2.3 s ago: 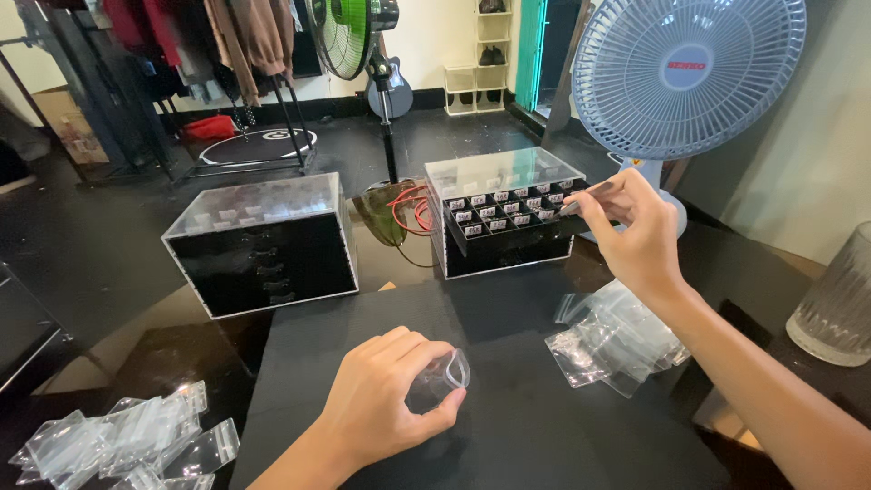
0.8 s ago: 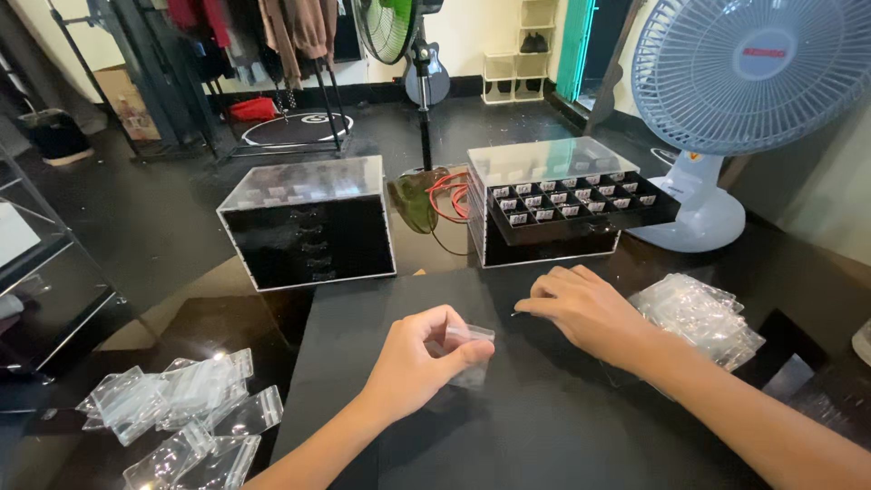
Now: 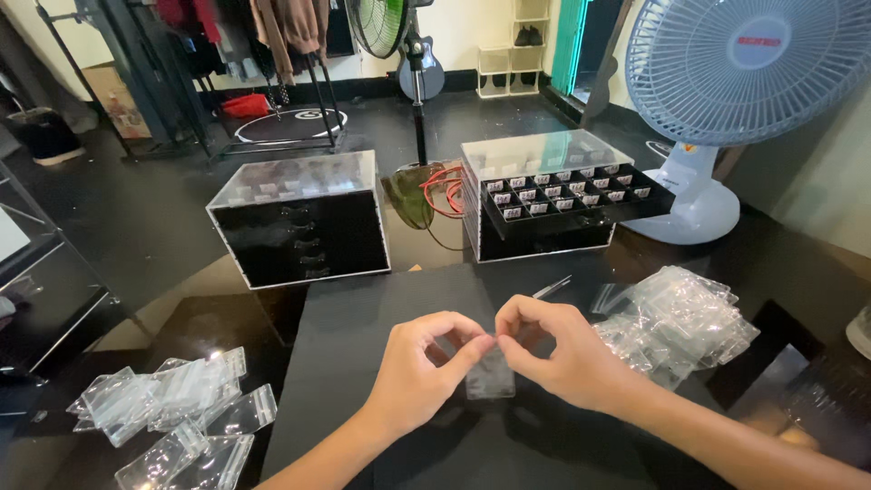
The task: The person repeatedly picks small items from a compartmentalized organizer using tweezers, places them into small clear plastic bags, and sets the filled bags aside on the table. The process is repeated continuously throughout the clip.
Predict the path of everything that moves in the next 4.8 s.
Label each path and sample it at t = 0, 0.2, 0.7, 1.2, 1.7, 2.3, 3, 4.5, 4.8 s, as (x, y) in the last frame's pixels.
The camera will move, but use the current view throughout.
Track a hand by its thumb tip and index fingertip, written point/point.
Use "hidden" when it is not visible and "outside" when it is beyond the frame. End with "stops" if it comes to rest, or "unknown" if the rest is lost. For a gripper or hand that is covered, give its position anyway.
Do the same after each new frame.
metal tweezers: (548, 289) (548, 289) (548, 289) (548, 289) (548, 289) (548, 289) (548, 289) (524, 303) (529, 283)
small clear zip bag: (489, 369) (492, 367) (496, 362) (505, 350) (673, 304) hidden hidden hidden hidden
small clear zip bag: hidden hidden hidden hidden hidden (210, 381) (483, 358) (473, 345) (474, 347)
left hand: (491, 339)/(489, 352) (495, 341)/(493, 351) (484, 342)/(482, 361) (500, 341)/(510, 344) (266, 297)/(255, 319) (232, 367)/(228, 357) (515, 338)/(510, 331) (493, 361)/(485, 325) (495, 361)/(486, 325)
right hand: (500, 341)/(506, 348) (501, 338)/(507, 346) (503, 337)/(504, 341) (517, 333)/(521, 339) (662, 278)/(670, 280) (608, 284)/(608, 282) (509, 347)/(514, 367) (545, 307)/(525, 303) (541, 297)/(532, 290)

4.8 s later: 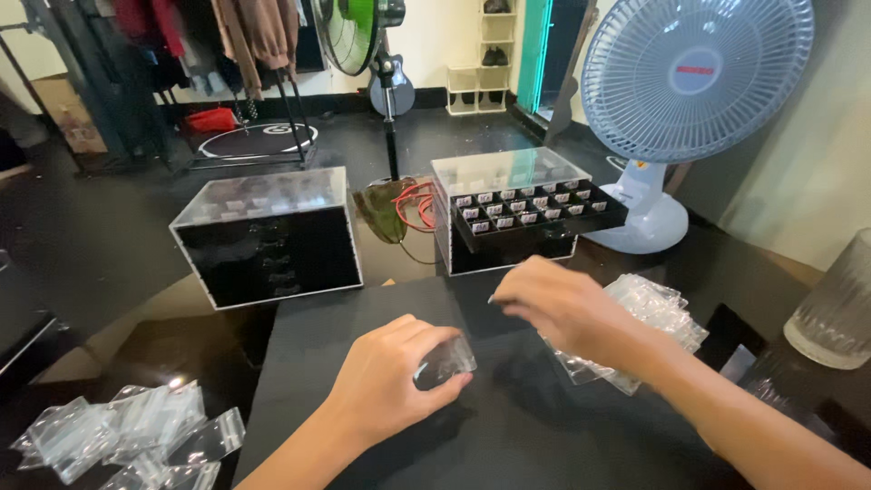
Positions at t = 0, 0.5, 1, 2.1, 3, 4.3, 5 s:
metal tweezers: (497, 298) (587, 204) (589, 202) (507, 294) hidden hidden (502, 326)
small clear zip bag: (445, 362) (452, 369) (452, 370) (442, 351) (466, 369) (472, 363) (609, 312)
left hand: (466, 375)/(456, 340) (472, 382)/(465, 350) (473, 383)/(466, 351) (479, 370)/(460, 335) (470, 345)/(455, 359) (472, 345)/(475, 343) (312, 326)/(294, 350)
right hand: (509, 311)/(500, 304) (598, 204)/(593, 203) (602, 196)/(601, 200) (522, 300)/(506, 294) (473, 342)/(477, 349) (482, 340)/(483, 350) (594, 291)/(597, 295)

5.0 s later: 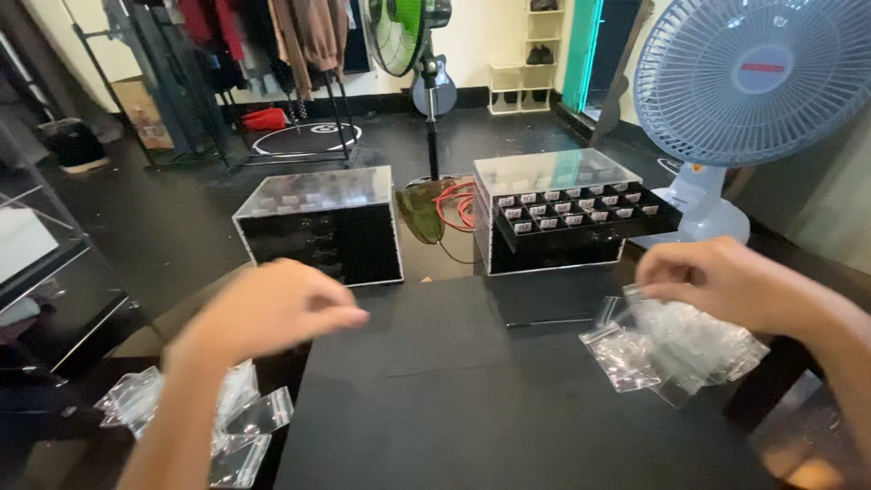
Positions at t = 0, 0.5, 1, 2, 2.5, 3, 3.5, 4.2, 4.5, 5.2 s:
metal tweezers: (547, 323) (547, 323) (547, 323) hidden hidden (540, 322) (614, 213) (650, 199) stops
small clear zip bag: (260, 415) (260, 415) (260, 416) (500, 372) (503, 370) (473, 334) (469, 335) (474, 342) stops
left hand: (362, 313)/(344, 335) (273, 408)/(281, 385) (266, 398)/(267, 397) (513, 353)/(527, 345) (526, 369)/(505, 355) (495, 347)/(484, 315) (492, 346)/(484, 318) (499, 352)/(491, 328) stops
right hand: (643, 295)/(646, 299) (640, 291)/(636, 294) (617, 301)/(619, 305) (521, 354)/(520, 365) (518, 354)/(523, 362) (540, 329)/(536, 322) (634, 211)/(618, 213) (647, 202)/(642, 203) (660, 193)/(655, 196) (664, 185)/(663, 189)

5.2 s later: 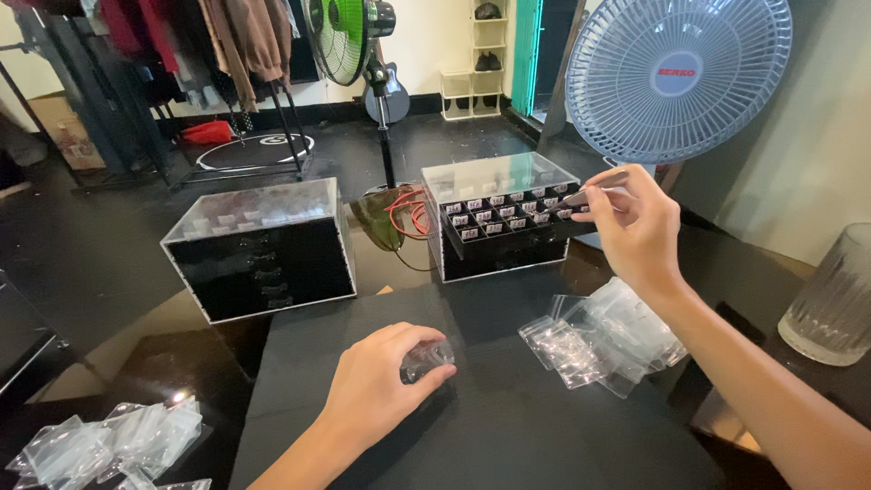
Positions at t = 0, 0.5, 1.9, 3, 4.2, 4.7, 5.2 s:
metal tweezers: (580, 199) (573, 204) (585, 198) (463, 325) (470, 314) stops
small clear zip bag: (427, 361) (428, 360) (428, 363) (425, 372) (458, 375) (511, 357) (611, 314)
left hand: (449, 369)/(441, 346) (451, 370)/(442, 348) (450, 374)/(441, 353) (458, 367)/(425, 374) (454, 361)/(466, 361) (440, 357)/(437, 347) (114, 410)/(145, 402)
right hand: (590, 189)/(589, 193) (582, 199)/(581, 203) (591, 191)/(587, 197) (471, 329)/(460, 323) (467, 356)/(476, 362) (503, 336)/(501, 343) (604, 309)/(595, 303)

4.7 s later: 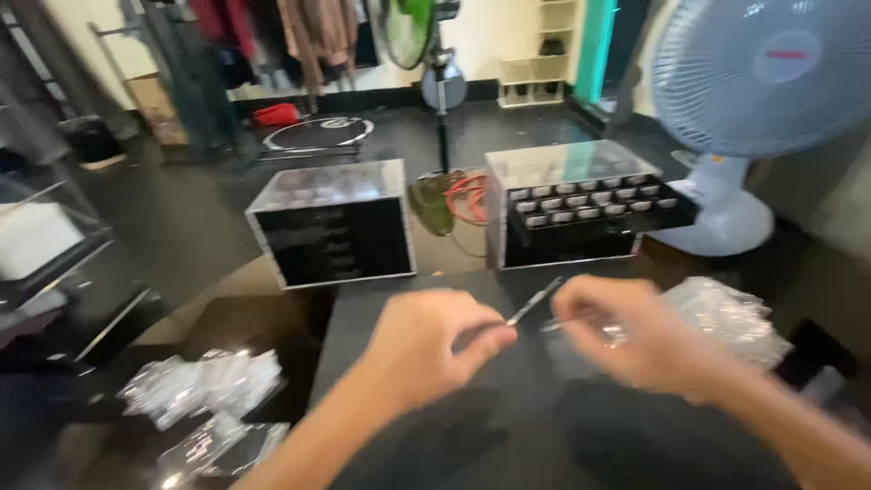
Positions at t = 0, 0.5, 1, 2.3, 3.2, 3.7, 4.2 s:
metal tweezers: (533, 301) (533, 301) (533, 301) (533, 301) (533, 301) (533, 301) (526, 324)
small clear zip bag: (578, 347) (684, 318) hidden hidden hidden hidden hidden
small clear zip bag: hidden hidden (147, 384) (504, 364) (511, 360) (497, 351) (476, 339)
left hand: (509, 337)/(503, 329) (210, 356)/(233, 352) (132, 380)/(155, 382) (502, 335)/(518, 332) (521, 353)/(520, 336) (520, 361)/(517, 327) (498, 350)/(491, 317)
right hand: (571, 325)/(569, 331) (675, 312)/(665, 304) (643, 308)/(626, 304) (518, 341)/(522, 342) (518, 355)/(525, 358) (514, 344)/(522, 352) (541, 326)/(522, 316)

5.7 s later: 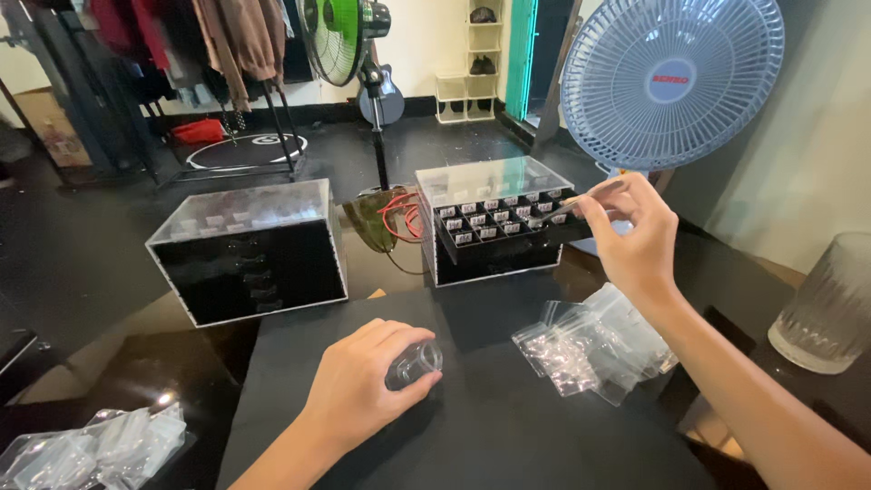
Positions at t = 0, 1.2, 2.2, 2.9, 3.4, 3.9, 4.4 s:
metal tweezers: (572, 204) (472, 343) hidden hidden hidden (477, 347) (477, 347)
small clear zip bag: (414, 363) (420, 391) (444, 386) (450, 369) (458, 375) (585, 323) hidden
left hand: (433, 374)/(429, 342) (446, 385)/(404, 371) (445, 362)/(440, 364) (440, 359)/(451, 359) (445, 381)/(444, 376) (359, 366)/(348, 364) outside/(52, 448)
right hand: (585, 196)/(591, 206) (462, 344)/(453, 335) (453, 358)/(457, 368) (460, 356)/(464, 364) (476, 369)/(480, 370) (580, 324)/(564, 303) (522, 349)/(526, 355)

